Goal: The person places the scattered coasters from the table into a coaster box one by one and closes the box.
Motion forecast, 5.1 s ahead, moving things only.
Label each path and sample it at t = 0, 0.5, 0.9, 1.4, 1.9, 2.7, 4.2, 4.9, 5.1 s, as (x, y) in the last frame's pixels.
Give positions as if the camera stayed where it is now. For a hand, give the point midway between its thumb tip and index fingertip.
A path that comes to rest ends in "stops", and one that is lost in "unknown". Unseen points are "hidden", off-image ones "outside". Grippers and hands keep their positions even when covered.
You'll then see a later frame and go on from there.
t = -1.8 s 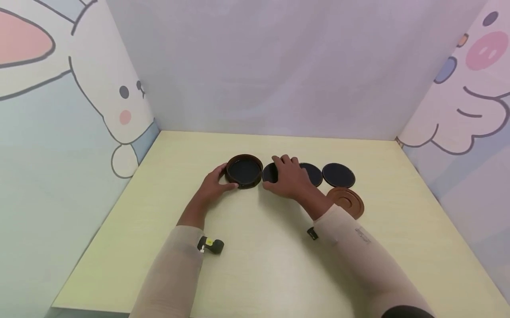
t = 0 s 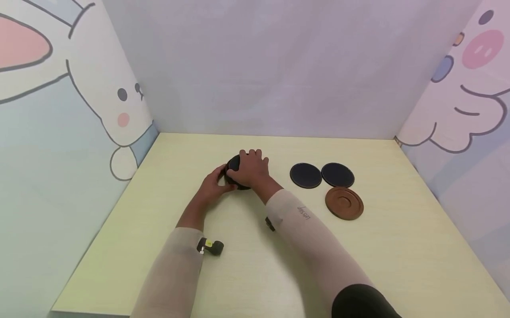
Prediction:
right hand: (235, 162) (233, 165) (234, 166) (236, 162) (247, 165) (280, 160) (293, 174) stops

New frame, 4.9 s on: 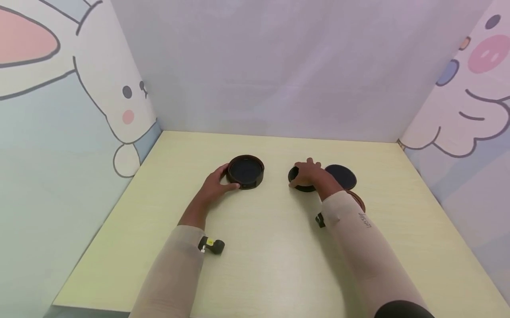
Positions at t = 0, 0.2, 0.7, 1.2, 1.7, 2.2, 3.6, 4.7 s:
black round coaster: (304, 178) (304, 179) (303, 178) (302, 176) (298, 173) (286, 166) (264, 163) (261, 162)
right hand: (294, 175) (295, 175) (295, 173) (294, 172) (291, 169) (279, 163) (258, 166) (257, 162)

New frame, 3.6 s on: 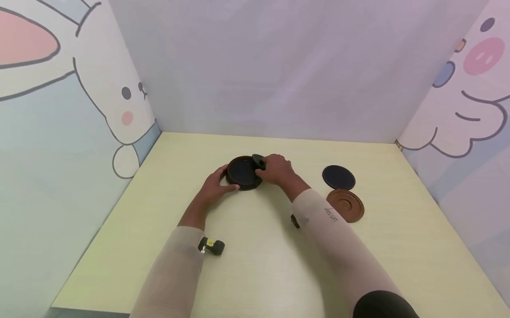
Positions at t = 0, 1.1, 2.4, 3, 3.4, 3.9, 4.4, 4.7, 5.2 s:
black round coaster: (264, 163) (261, 162) (245, 170) stops
right hand: (258, 166) (257, 163) (239, 170) (239, 171) (240, 167) (254, 155) (284, 148) (298, 148) (318, 165)

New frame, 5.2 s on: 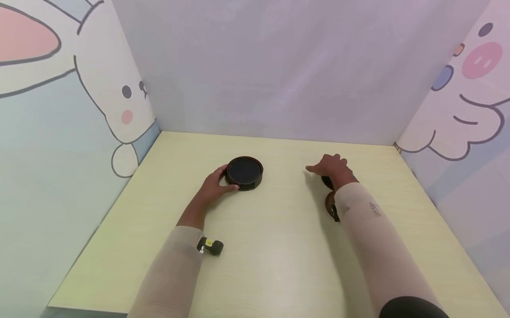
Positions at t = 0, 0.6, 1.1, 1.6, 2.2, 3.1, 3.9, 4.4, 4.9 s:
black round coaster: (335, 179) (335, 179) (337, 178) (337, 179) (336, 175) (312, 169) (287, 164) (272, 158) (256, 159)
right hand: (317, 166) (328, 175) (332, 178) (331, 179) (331, 173) (307, 165) (281, 161) (267, 154) (250, 156)

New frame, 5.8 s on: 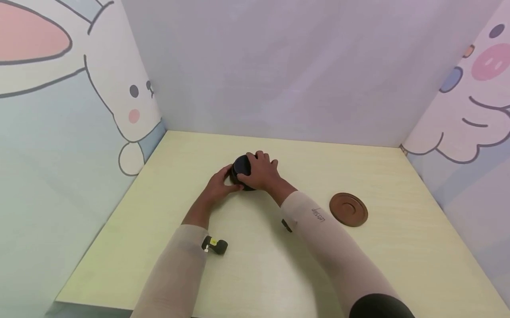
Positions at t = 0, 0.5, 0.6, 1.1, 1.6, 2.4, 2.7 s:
right hand: (243, 164) (242, 166) (242, 167) (242, 168) (247, 165) (284, 167) (297, 172)

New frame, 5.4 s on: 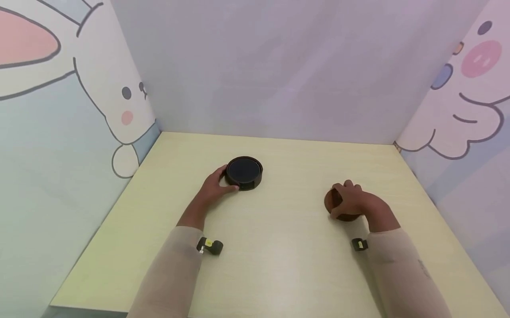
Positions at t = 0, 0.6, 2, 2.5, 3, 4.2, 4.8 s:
brown round wooden lid: (343, 204) (337, 199) (293, 171) (275, 167) (257, 164) (242, 169) (242, 169)
right hand: (334, 205) (330, 195) (288, 169) (267, 164) (249, 162) (235, 169) (235, 169)

